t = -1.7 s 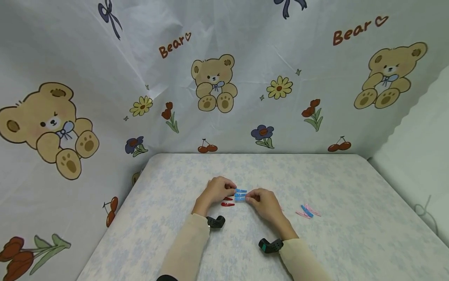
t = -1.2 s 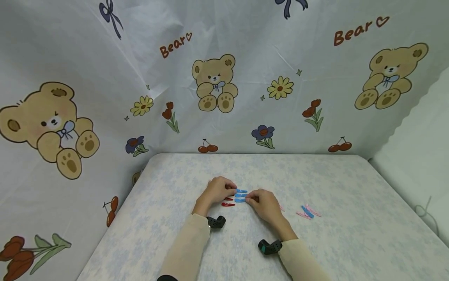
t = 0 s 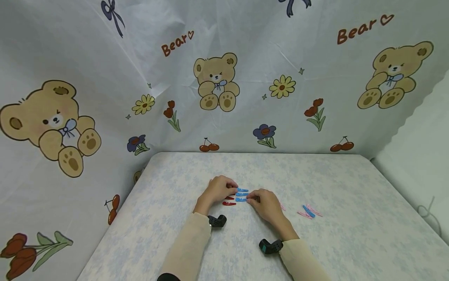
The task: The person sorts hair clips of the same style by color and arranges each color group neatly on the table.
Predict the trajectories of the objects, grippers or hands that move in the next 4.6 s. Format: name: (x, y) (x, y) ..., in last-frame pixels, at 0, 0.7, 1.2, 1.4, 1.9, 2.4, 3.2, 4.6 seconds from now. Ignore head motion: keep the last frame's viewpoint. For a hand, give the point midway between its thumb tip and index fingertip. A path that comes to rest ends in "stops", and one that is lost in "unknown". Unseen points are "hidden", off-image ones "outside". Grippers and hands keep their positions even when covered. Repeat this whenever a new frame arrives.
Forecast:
right hand: (250, 200) (250, 201) (253, 192) (258, 186) (271, 180) (284, 178) (314, 183) (318, 207)

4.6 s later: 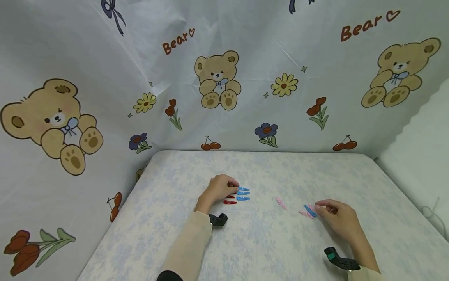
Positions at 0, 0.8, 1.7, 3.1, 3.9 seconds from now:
right hand: (319, 206) (316, 216) (316, 216) (318, 218) (319, 219)

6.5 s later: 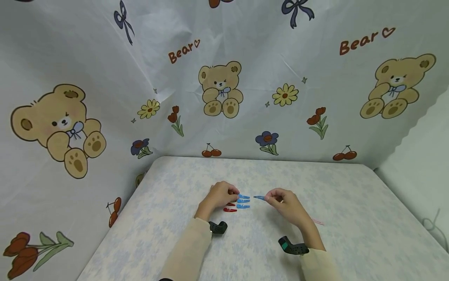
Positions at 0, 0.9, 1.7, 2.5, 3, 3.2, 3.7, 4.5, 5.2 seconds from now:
blue hair clip: (260, 197) (246, 203) (242, 211) stops
left hand: (242, 196) (243, 196) (243, 196) (243, 196) (243, 196) (243, 196) (243, 195) (249, 189) (269, 199)
right hand: (269, 200) (255, 205) (251, 213) (252, 212) (251, 211) (251, 212) (251, 210) (259, 198) (277, 192)

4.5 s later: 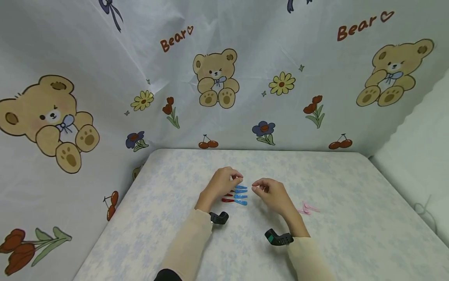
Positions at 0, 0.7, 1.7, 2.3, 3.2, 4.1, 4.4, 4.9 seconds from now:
left hand: (246, 180) (266, 189) (279, 200) (283, 200) (283, 203) stops
right hand: (256, 189) (275, 183) (310, 195) (317, 208) (322, 213) stops

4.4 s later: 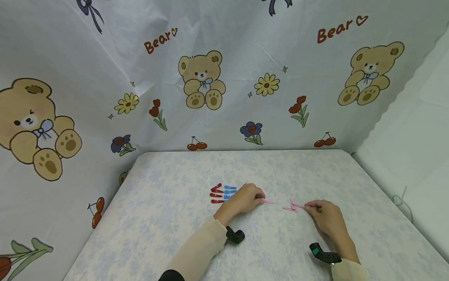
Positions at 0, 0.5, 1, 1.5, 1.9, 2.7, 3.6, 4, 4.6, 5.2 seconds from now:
pink hair clip: (268, 201) (267, 201) (263, 194) (256, 183) (251, 178) (244, 175) (244, 180) (244, 184) (244, 189) (244, 189)
pink hair clip: (299, 205) (299, 206) (296, 201) (289, 193) (280, 186) (259, 183) (244, 189) (243, 192) stops
left hand: (268, 201) (268, 201) (265, 193) (256, 183) (250, 178) (244, 176) (245, 180) (244, 183) (244, 186) (244, 187)
right hand: (310, 209) (310, 208) (307, 203) (299, 195) (291, 188) (267, 186) (253, 191) (252, 192) stops

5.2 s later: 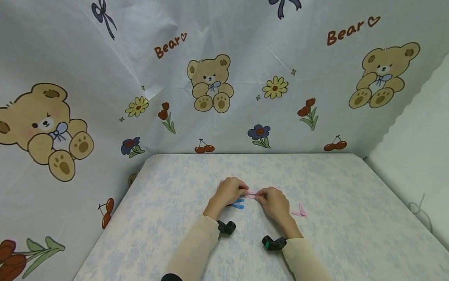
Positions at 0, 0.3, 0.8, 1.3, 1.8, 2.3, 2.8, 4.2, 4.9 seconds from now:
right hand: (259, 198) (259, 198) (259, 197) (259, 196) (259, 196) (260, 196) (261, 195) (303, 183) (314, 196)

